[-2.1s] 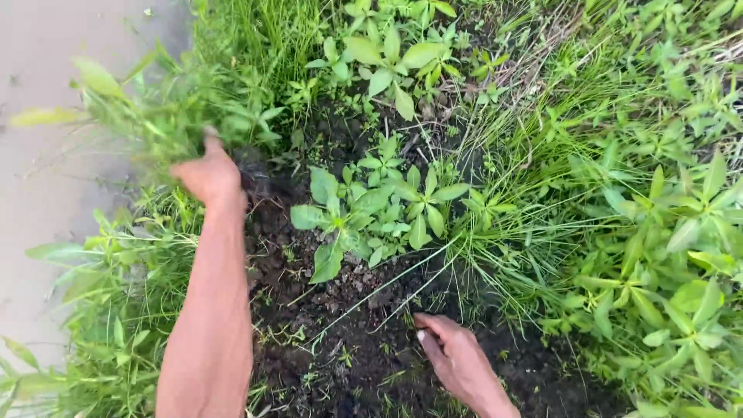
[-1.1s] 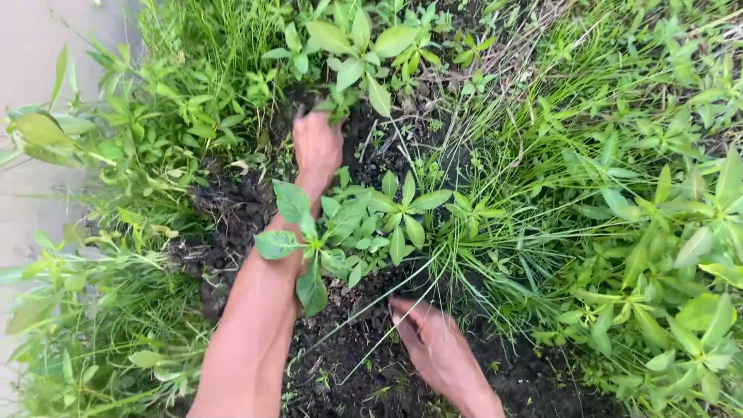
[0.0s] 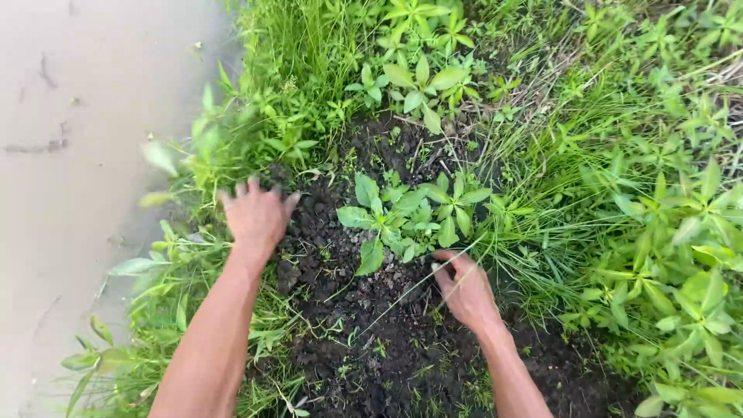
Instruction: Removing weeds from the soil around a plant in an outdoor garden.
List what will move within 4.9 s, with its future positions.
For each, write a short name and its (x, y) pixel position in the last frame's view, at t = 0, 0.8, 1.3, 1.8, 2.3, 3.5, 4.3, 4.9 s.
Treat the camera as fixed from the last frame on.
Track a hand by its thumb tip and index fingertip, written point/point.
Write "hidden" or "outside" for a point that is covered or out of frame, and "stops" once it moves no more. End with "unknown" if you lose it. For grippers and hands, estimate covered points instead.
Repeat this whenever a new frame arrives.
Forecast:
tuft of grass and small weeds: (293, 139) (277, 129) (256, 113) hidden hidden hidden hidden hidden
broadleaf weed bunch: (449, 207) (449, 207) (449, 207) (450, 215) (477, 220) (434, 228) (426, 194) (457, 190)
left hand: (297, 204)/(280, 185) (293, 155)/(280, 144) (289, 149)/(288, 128) (367, 265)/(349, 237) (383, 264)/(352, 227) (387, 254)/(367, 218) (381, 251)/(370, 243) (380, 259)/(367, 233)
right hand: (432, 272)/(434, 258) (428, 280)/(434, 266) (437, 277)/(439, 266) (425, 259)/(439, 235) (462, 233)/(468, 225) (451, 240)/(443, 227) (425, 232)/(414, 222) (424, 216)/(429, 204)

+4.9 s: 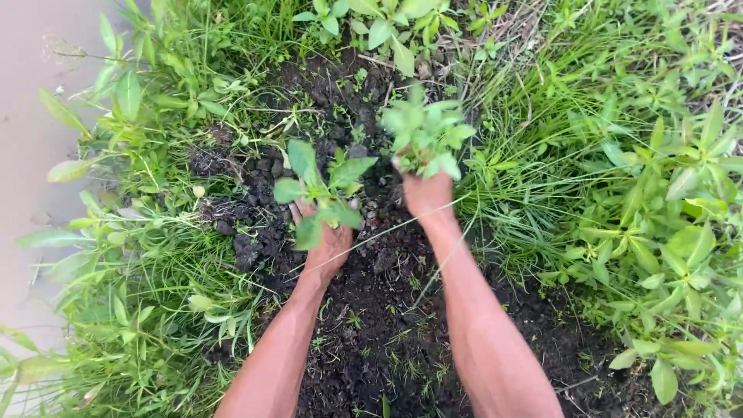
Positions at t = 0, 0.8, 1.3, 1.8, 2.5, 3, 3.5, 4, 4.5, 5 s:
broadleaf weed bunch: (425, 135) (336, 152) (432, 114) (439, 196) (430, 199) (402, 88) (408, 73) (428, 153) (440, 190) (443, 196)
left hand: (347, 216)/(329, 189) (342, 210)/(328, 191) (317, 188)/(288, 162) (234, 127)/(215, 113) (346, 92)/(333, 65) (296, 140)/(289, 151) (300, 142)/(295, 150) (319, 112)/(301, 93) (289, 108)/(292, 106) (317, 142)/(311, 132)
right hand: (392, 166)/(396, 152) (364, 144)/(346, 132) (418, 156)/(407, 148) (433, 232)/(425, 217) (419, 224)/(414, 221) (378, 127)/(400, 101) (400, 100)/(398, 87) (425, 187)/(413, 167) (420, 215)/(420, 205) (424, 214)/(424, 207)

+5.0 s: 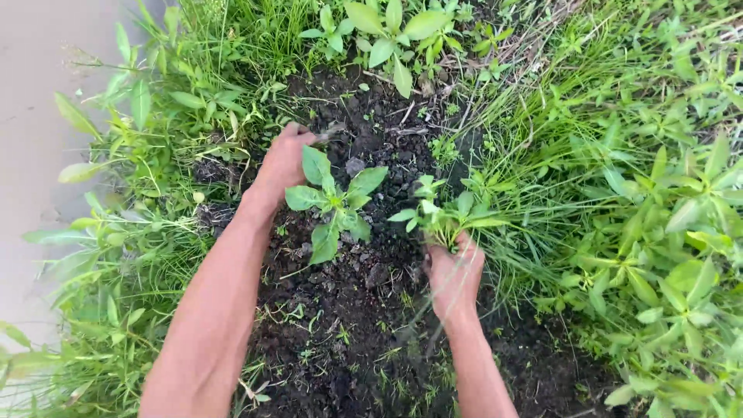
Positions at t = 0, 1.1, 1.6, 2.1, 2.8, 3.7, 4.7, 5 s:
bunch of thin grass: hidden (490, 230) (490, 230) (490, 230) (511, 195) (574, 249) (541, 141) (519, 176)
left hand: (323, 154)/(318, 143) (319, 243)/(321, 238) (278, 230)/(284, 217) (359, 349)/(353, 308) (361, 297)/(312, 242) (362, 299)/(315, 245) (421, 310)/(425, 260) (420, 306)/(426, 258)
right hand: (426, 233)/(426, 227) (397, 226)/(405, 213) (394, 210)/(393, 202) (386, 258)/(382, 249) (446, 206)/(505, 180) (511, 254)/(567, 248) (522, 181)/(537, 156) (522, 215)/(527, 194)

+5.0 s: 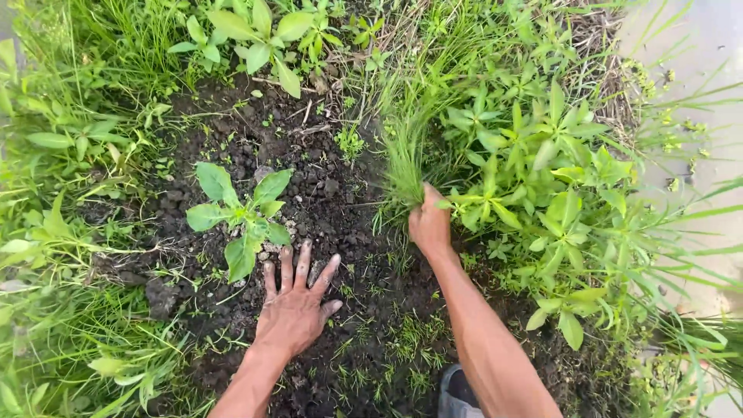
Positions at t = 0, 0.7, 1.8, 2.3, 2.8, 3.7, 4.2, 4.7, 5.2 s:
bunch of thin grass: (405, 165) (354, 121) (450, 193) (402, 206) (357, 275) (389, 193) (55, 294) hidden hidden
leafy weed bunch: hidden hidden hidden hidden (574, 324) (574, 324) (574, 324) (574, 324) (504, 235)
left hand: (341, 309)/(338, 261) (341, 312)/(338, 262) (340, 309)/(337, 261) (340, 305)/(338, 257) (342, 297)/(346, 291) (341, 302)/(327, 282) (215, 404)/(122, 389) (391, 294)/(383, 241) (409, 298)/(408, 260)
right hand: (420, 198)/(420, 179) (353, 159)/(363, 140) (440, 217)/(440, 205) (435, 242)/(428, 227) (382, 292)/(381, 284) (404, 219)/(405, 215) (232, 272)/(238, 256) (510, 363)/(483, 325) (447, 267)/(485, 239)

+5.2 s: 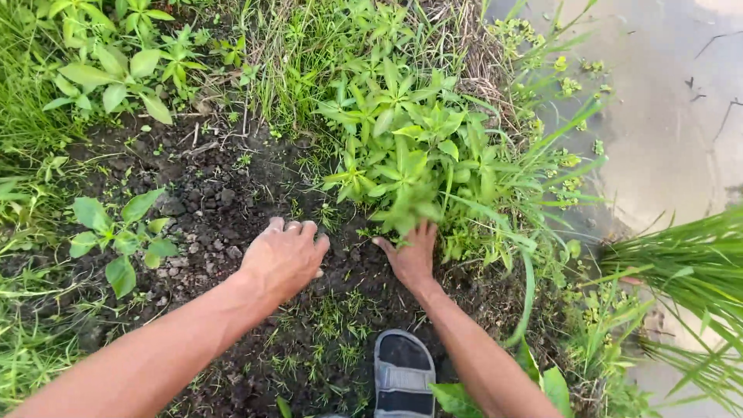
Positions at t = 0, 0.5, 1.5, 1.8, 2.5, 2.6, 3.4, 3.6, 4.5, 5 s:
narrow-leaved weed: (351, 176) (351, 176) (354, 175) (277, 184) (324, 184) (341, 187) (384, 197) hidden hidden hidden
leafy weed bunch: (409, 203) (407, 188) (415, 204) (415, 195) (374, 186) (377, 211) (443, 209) (510, 227) (590, 222) (574, 322)
left hand: (319, 277)/(316, 244) (322, 270)/(317, 248) (360, 202)/(361, 194) (315, 198)/(327, 205) (342, 216)/(334, 217) (354, 221)/(348, 216) (380, 228)/(376, 217) (409, 243)/(398, 211) (474, 252)/(453, 233) (499, 281)/(477, 254)
right hand: (377, 244)/(406, 211) (400, 242)/(396, 229) (422, 262)/(431, 254) (418, 251)/(431, 236) (400, 234)/(392, 224) (408, 258)/(401, 248) (435, 249)/(431, 243) (478, 256)/(469, 258) (550, 250)/(553, 245) (560, 355)/(566, 360)

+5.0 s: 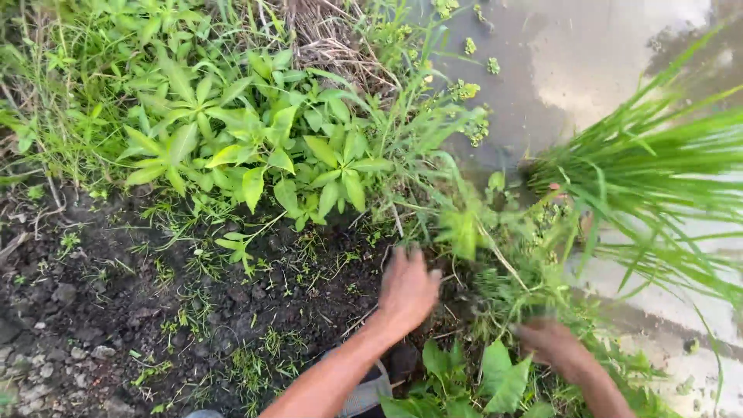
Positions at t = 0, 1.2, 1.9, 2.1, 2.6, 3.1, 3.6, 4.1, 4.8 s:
clump of leafy weeds and long grass: (344, 171) (335, 178) (365, 103) (361, 114) (423, 159) (397, 109) (429, 140) (560, 145) hidden
left hand: (437, 267)/(409, 241) (336, 245)/(325, 232) (319, 255)/(275, 219) (320, 254)/(277, 219) (320, 253)/(276, 217) (323, 253)/(277, 217) (318, 255)/(274, 217) (339, 247)/(288, 213) (352, 255)/(327, 216)
right hand: (515, 317)/(523, 316) (354, 189)/(341, 179) (340, 171)/(347, 139) (346, 174)/(342, 149) (406, 198)/(417, 195) (406, 142)/(406, 137) (425, 179)/(428, 169) (535, 158)/(527, 152) (392, 240)/(395, 212)

